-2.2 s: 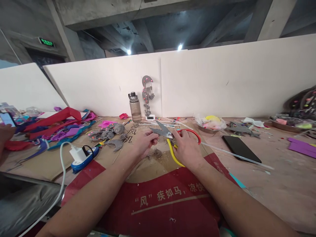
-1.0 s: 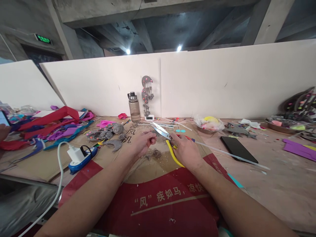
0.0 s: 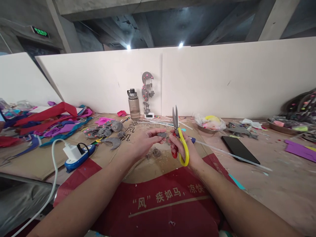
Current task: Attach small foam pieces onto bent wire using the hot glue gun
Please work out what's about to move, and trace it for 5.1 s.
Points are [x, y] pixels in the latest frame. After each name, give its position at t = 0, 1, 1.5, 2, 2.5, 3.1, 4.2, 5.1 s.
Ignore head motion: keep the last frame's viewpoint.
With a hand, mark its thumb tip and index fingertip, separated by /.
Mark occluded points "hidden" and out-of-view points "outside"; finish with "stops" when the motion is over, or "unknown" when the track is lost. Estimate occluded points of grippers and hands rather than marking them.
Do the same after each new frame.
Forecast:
scissors with red and yellow handles: [178, 136] [180, 136] [179, 138] [177, 137] [179, 136] [180, 137] [170, 142] [169, 143]
small gray foam cutout: [162, 135] [165, 138] [166, 136] [165, 138] [164, 138] [167, 140] [149, 121] [147, 121]
left hand: [164, 138]/[168, 131] [169, 144]/[171, 134] [165, 139]/[164, 133] [166, 141]/[166, 139] [167, 142]/[166, 135] [168, 147]/[171, 139] [153, 127]/[150, 118] [151, 126]/[148, 118]
right hand: [169, 135]/[171, 132] [170, 137]/[174, 131] [168, 139]/[172, 133] [167, 140]/[171, 134] [169, 137]/[173, 132] [170, 137]/[171, 132] [173, 142]/[170, 137] [173, 144]/[169, 139]

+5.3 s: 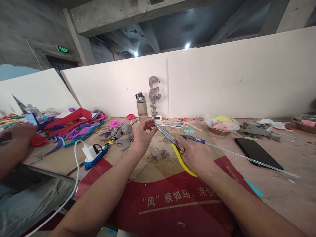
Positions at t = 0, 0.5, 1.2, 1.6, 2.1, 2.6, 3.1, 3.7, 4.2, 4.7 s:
scissors with red and yellow handles: [177, 145] [178, 142] [180, 140] [181, 139] [177, 145] [176, 146] [170, 154] [166, 174] [178, 149] [181, 147]
small gray foam cutout: [155, 123] [155, 124] [162, 129] [153, 126] [141, 124] [145, 125] [146, 126] [140, 128] [142, 126] hidden
left hand: [158, 128]/[155, 120] [160, 128]/[155, 120] [166, 134]/[164, 124] [152, 122]/[151, 132] [141, 125]/[140, 121] [145, 126]/[143, 123] [145, 127]/[144, 124] [141, 133]/[141, 132] [142, 138]/[144, 135] [164, 154]/[164, 149]
right hand: [180, 147]/[176, 141] [178, 145]/[175, 142] [174, 142]/[174, 137] [174, 142]/[175, 138] [174, 147]/[174, 146] [172, 149]/[174, 147] [169, 159]/[169, 156] [166, 182]/[160, 169] [176, 152]/[179, 148] [182, 151]/[184, 146]

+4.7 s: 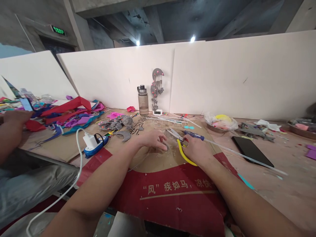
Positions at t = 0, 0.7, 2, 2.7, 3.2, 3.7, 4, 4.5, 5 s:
scissors with red and yellow handles: [181, 142] [182, 143] [187, 146] stops
small bundle of gray string: [165, 146] [134, 108] [122, 88] [128, 82] [147, 111] hidden hidden hidden hidden
left hand: [165, 147]/[165, 142] [138, 106]/[135, 109] [126, 86]/[124, 91] [133, 81]/[128, 87] [150, 111]/[146, 112] [143, 133]/[149, 127] [185, 124]/[181, 128] [183, 130]/[180, 135] [178, 128]/[174, 127]
right hand: [182, 145]/[184, 141] [185, 148]/[186, 144] [140, 157]/[139, 146] [130, 148]/[135, 139] [128, 174]/[131, 159] [122, 207]/[110, 206] [130, 181]/[133, 184] unknown

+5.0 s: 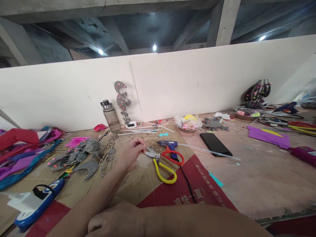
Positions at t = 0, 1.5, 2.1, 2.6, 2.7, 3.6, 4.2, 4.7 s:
small thin bent wire: [145, 145] [141, 139] [141, 140] [143, 136] [143, 136] [145, 139] [140, 135] [142, 138]
left hand: [147, 146]/[143, 145] [142, 140]/[143, 139] [142, 141]/[141, 141] [140, 137]/[141, 144] [140, 138]/[142, 144] [144, 143]/[142, 144] [136, 135]/[137, 140] [143, 141]/[143, 138]
right hand: outside [142, 142]/[143, 143] [141, 143]/[144, 146] [144, 137]/[144, 142] [144, 136]/[144, 142] [145, 141]/[147, 141] [143, 139]/[143, 139] [144, 141]/[142, 143]

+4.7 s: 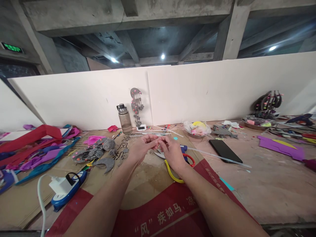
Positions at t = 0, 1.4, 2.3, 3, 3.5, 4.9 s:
small thin bent wire: [158, 139] [157, 143] [158, 140] [155, 140] [158, 141] [137, 133]
left hand: [159, 141]/[159, 139] [158, 146]/[155, 147] [157, 140]/[160, 142] [158, 142]/[155, 148] [157, 142]/[158, 148] [138, 130]/[140, 140]
right hand: [160, 141]/[158, 143] [157, 144]/[158, 144] [159, 139]/[158, 144] [156, 142]/[156, 143] [156, 145]/[157, 141] [151, 153]/[153, 160]

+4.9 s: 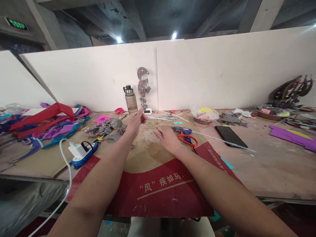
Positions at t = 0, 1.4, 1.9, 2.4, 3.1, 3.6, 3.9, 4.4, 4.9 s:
scissors with red and yellow handles: [184, 140] [176, 142] [206, 147] [217, 150] stops
small thin bent wire: [143, 112] [156, 123] [156, 124] [159, 126] [160, 118] [162, 122] stops
left hand: [144, 108]/[146, 119] [157, 122]/[157, 128] [157, 124]/[156, 131] [159, 124]/[158, 131] [159, 117]/[160, 118] [163, 122]/[163, 125] [164, 126]/[164, 125] [163, 123]/[164, 125] [159, 123]/[160, 126]
right hand: [156, 131]/[158, 138] [178, 148]/[178, 140] [207, 153]/[205, 143] [220, 153]/[215, 149] [163, 119]/[161, 120] [164, 121]/[162, 122] [162, 124]/[162, 127] stops

